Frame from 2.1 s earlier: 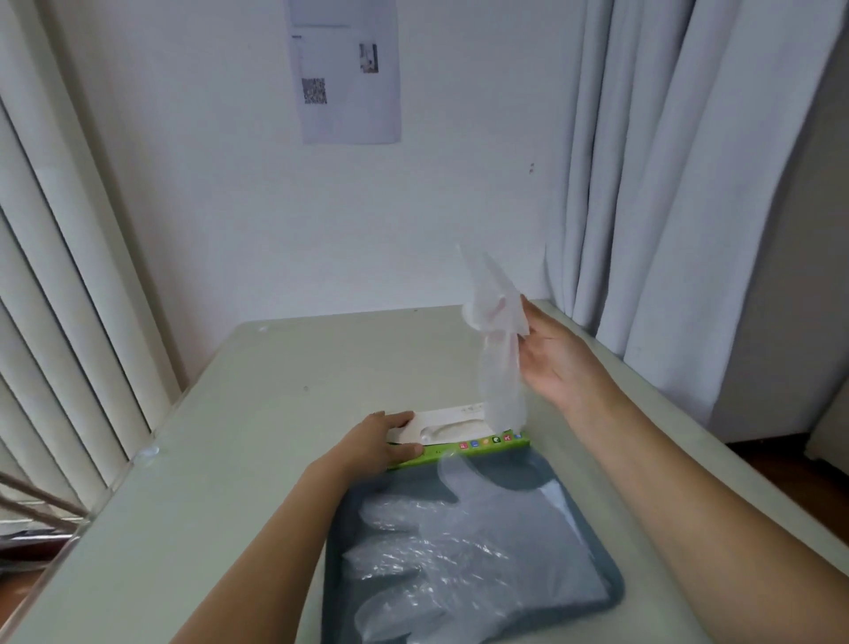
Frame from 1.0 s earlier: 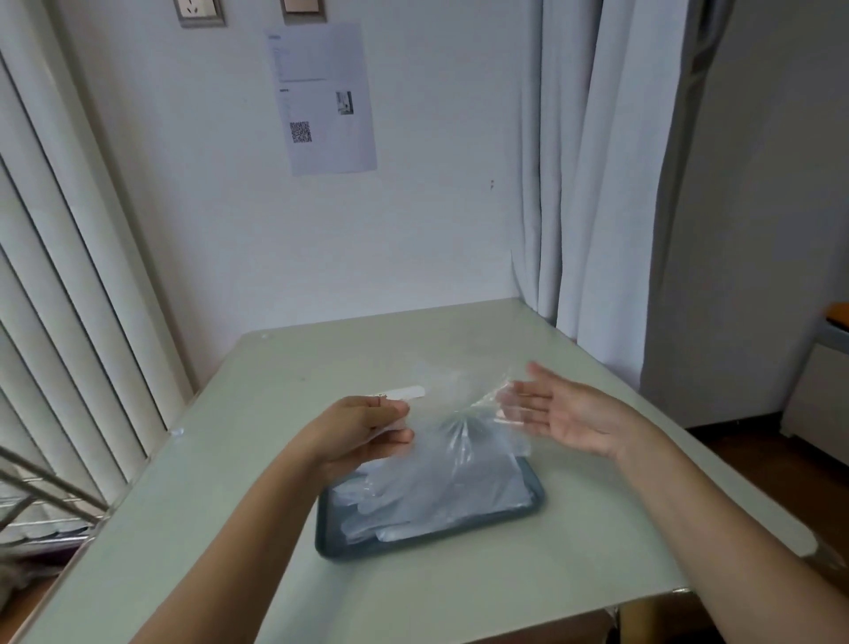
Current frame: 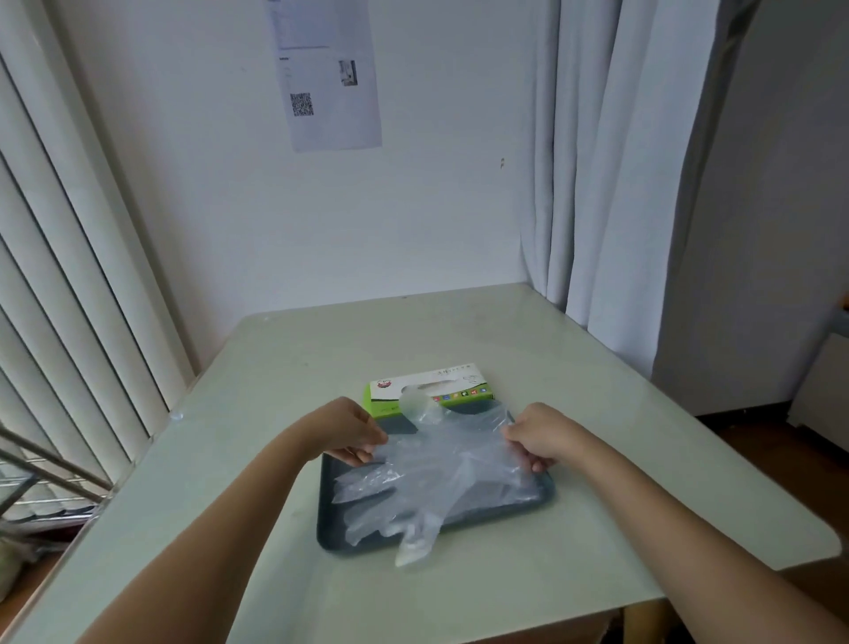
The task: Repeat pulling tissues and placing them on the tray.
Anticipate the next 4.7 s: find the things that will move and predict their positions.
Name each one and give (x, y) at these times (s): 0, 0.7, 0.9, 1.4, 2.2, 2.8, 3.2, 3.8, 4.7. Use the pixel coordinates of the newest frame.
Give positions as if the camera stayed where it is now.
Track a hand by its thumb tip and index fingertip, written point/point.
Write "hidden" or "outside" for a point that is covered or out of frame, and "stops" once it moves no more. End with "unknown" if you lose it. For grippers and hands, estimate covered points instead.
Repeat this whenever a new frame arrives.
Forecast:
clear plastic glove: hidden hidden hidden hidden hidden hidden hidden (418, 393) (402, 309)
left hand: (386, 437)/(378, 443) (473, 469)/(463, 430) (481, 472)/(469, 427) (483, 476)/(464, 431) (431, 484)/(406, 438) (385, 396)/(385, 380) (399, 398)/(388, 372) (397, 401)/(386, 372) (398, 403)/(394, 375)
right hand: (509, 432)/(515, 451) (524, 441)/(516, 454) (514, 434)/(515, 449) (494, 403)/(501, 399) (443, 462)/(458, 423) (449, 374)/(448, 375) (411, 392)/(441, 391) (434, 385)/(433, 393) (423, 280)/(419, 282)

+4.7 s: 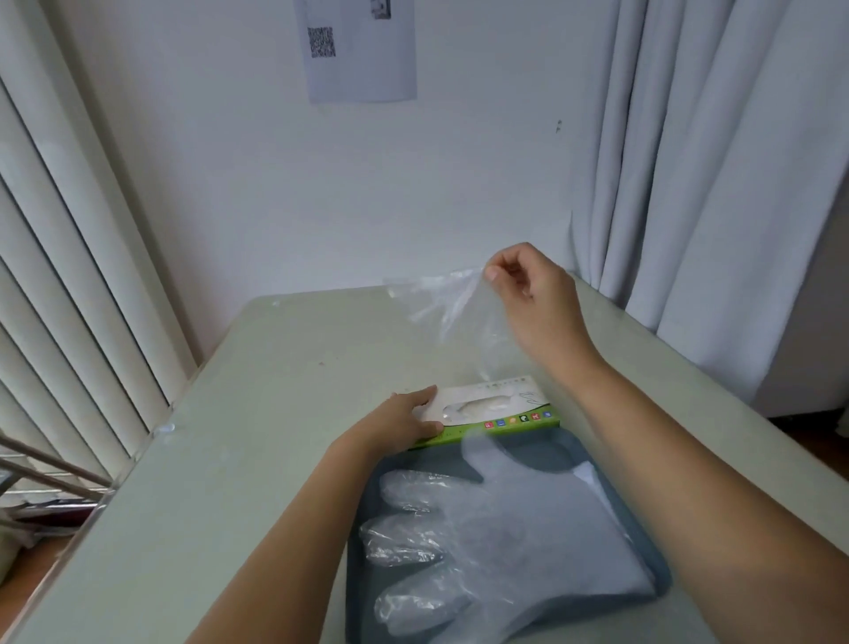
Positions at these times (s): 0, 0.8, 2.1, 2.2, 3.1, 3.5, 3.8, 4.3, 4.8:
clear plastic glove: (462, 312) (549, 454) (614, 464) (609, 511) (538, 535) (503, 527) (499, 525) (508, 529) (506, 532)
left hand: (441, 424)/(434, 384) (556, 438)/(558, 425) (576, 428)/(599, 434) (533, 405)/(560, 419) (502, 503)/(491, 520) (422, 470)/(431, 483) (428, 435)/(433, 471) (445, 484)/(456, 506) (456, 506)/(440, 511)
right hand: (492, 272)/(488, 276) (568, 416)/(525, 411) (638, 379)/(591, 405) (656, 402)/(604, 424) (599, 456)/(598, 480) (582, 467)/(567, 472) (571, 469)/(556, 458) (577, 460)/(567, 443) (604, 479)/(576, 470)

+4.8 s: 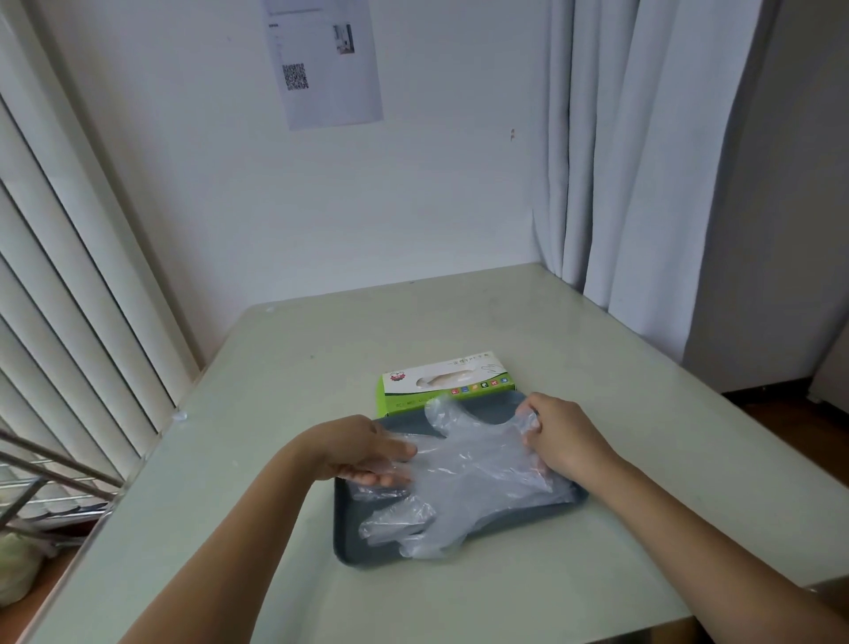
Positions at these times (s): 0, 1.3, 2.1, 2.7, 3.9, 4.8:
left hand: (417, 451)/(408, 460) (435, 505)/(411, 500) (371, 488)/(347, 517) (481, 531)/(481, 504) (457, 463)/(458, 428) (416, 392)/(404, 362)
right hand: (540, 425)/(518, 420) (498, 467)/(499, 457) (498, 467)/(503, 462) (493, 470)/(505, 467) (486, 469)/(474, 429) (458, 373)/(440, 384)

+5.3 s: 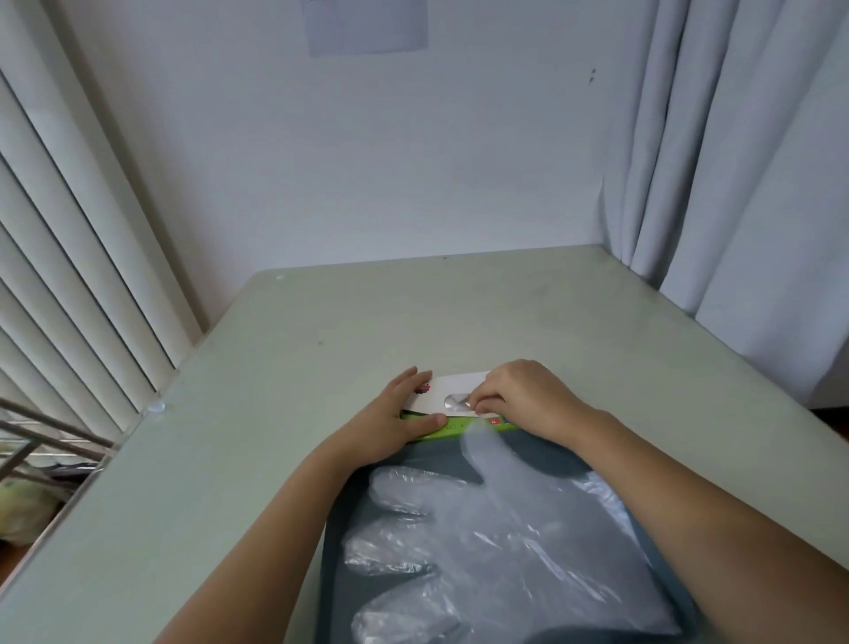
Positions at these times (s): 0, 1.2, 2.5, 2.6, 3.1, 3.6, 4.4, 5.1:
clear plastic glove: (460, 401) (462, 396) (568, 602) outside outside (565, 564) (498, 575) (514, 568)
left hand: (441, 418)/(431, 370) (442, 417)/(426, 369) (514, 379)/(498, 411) (519, 420)/(507, 437) (561, 504)/(548, 494) (480, 546)/(485, 513) (418, 519)/(407, 519) (515, 569)/(522, 498)
right hand: (475, 397)/(464, 400) (473, 380)/(473, 383) (626, 370)/(566, 422) (689, 346)/(592, 361) (572, 477)/(555, 458) (598, 353)/(588, 391) (592, 504)/(628, 539) (590, 502)/(622, 534)

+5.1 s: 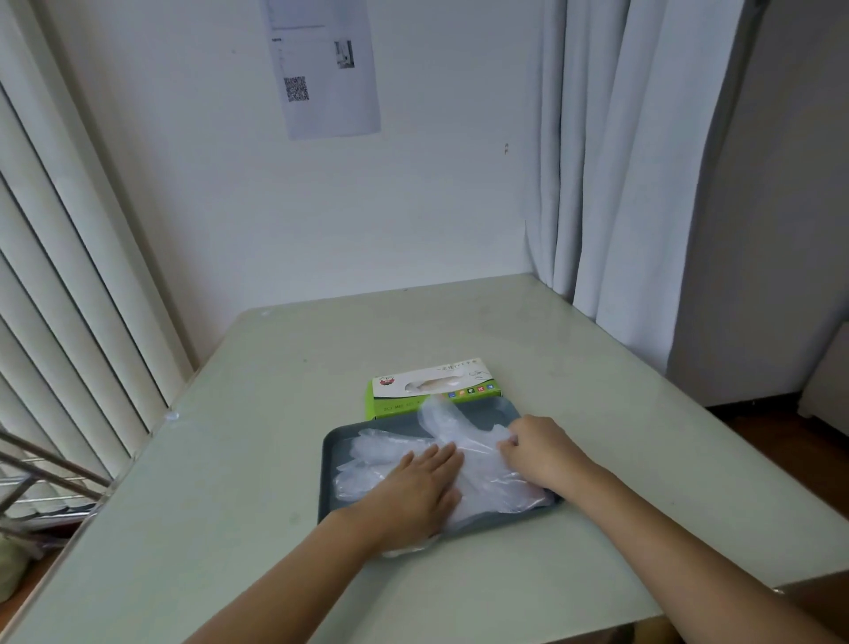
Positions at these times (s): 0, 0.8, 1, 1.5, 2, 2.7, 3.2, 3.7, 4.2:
left hand: (454, 484)/(459, 443) (468, 474)/(454, 421) (462, 484)/(437, 428) (457, 477)/(434, 428) (463, 493)/(432, 432) (422, 514)/(391, 449) (408, 389)/(398, 361) (410, 396)/(404, 368) (410, 395)/(405, 368)
right hand: (505, 439)/(521, 451) (491, 439)/(483, 435) (485, 435)/(480, 438) (484, 434)/(487, 438) (455, 425)/(440, 408) (438, 472)/(438, 425) (448, 374)/(433, 381) (426, 386)/(425, 388) (431, 371)/(430, 368)

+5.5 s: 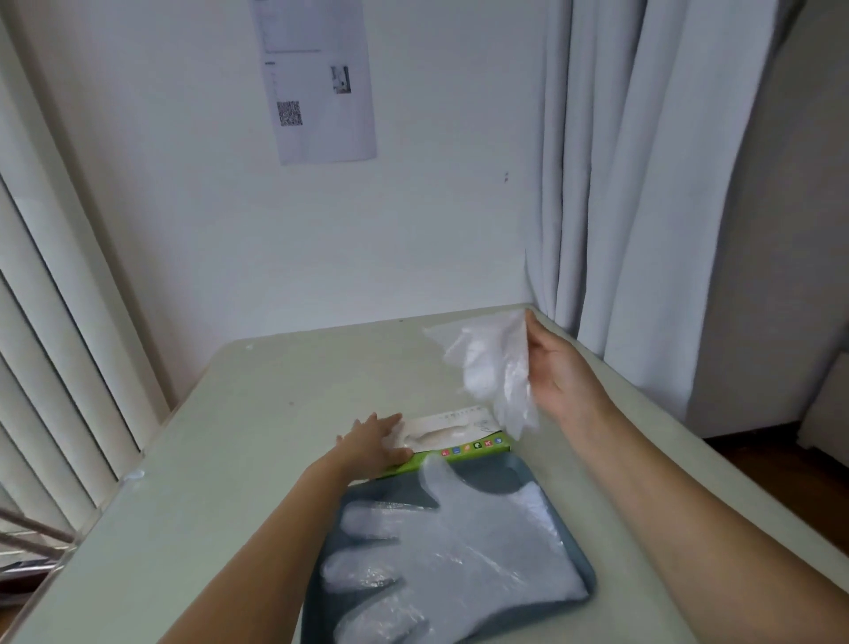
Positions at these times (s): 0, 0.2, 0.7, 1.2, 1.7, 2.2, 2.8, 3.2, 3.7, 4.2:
clear plastic glove: (494, 359) (506, 393) (500, 437) (469, 425) (470, 418) (467, 418) (538, 354) (530, 390) (541, 426) (518, 438)
clear plastic glove: (494, 359) (514, 399) (515, 456) (479, 434) (472, 415) (466, 404) (396, 410) (413, 428) stops
left hand: (418, 446)/(401, 410) (466, 397)/(463, 389) (458, 393)/(443, 408) (429, 375)/(436, 368) (476, 386)/(478, 383) (466, 381)/(466, 380) (369, 409)/(372, 413) (440, 394)/(397, 353) (557, 451)/(469, 385) (466, 407)/(486, 409)
right hand: (517, 309)/(490, 317) (516, 332)/(478, 350) (521, 359)/(508, 372) (482, 373)/(480, 379) (466, 377)/(478, 382) (471, 382)/(470, 381) (567, 333)/(564, 329) (531, 339)/(530, 349) (510, 347)/(523, 348) (542, 371)/(557, 381)

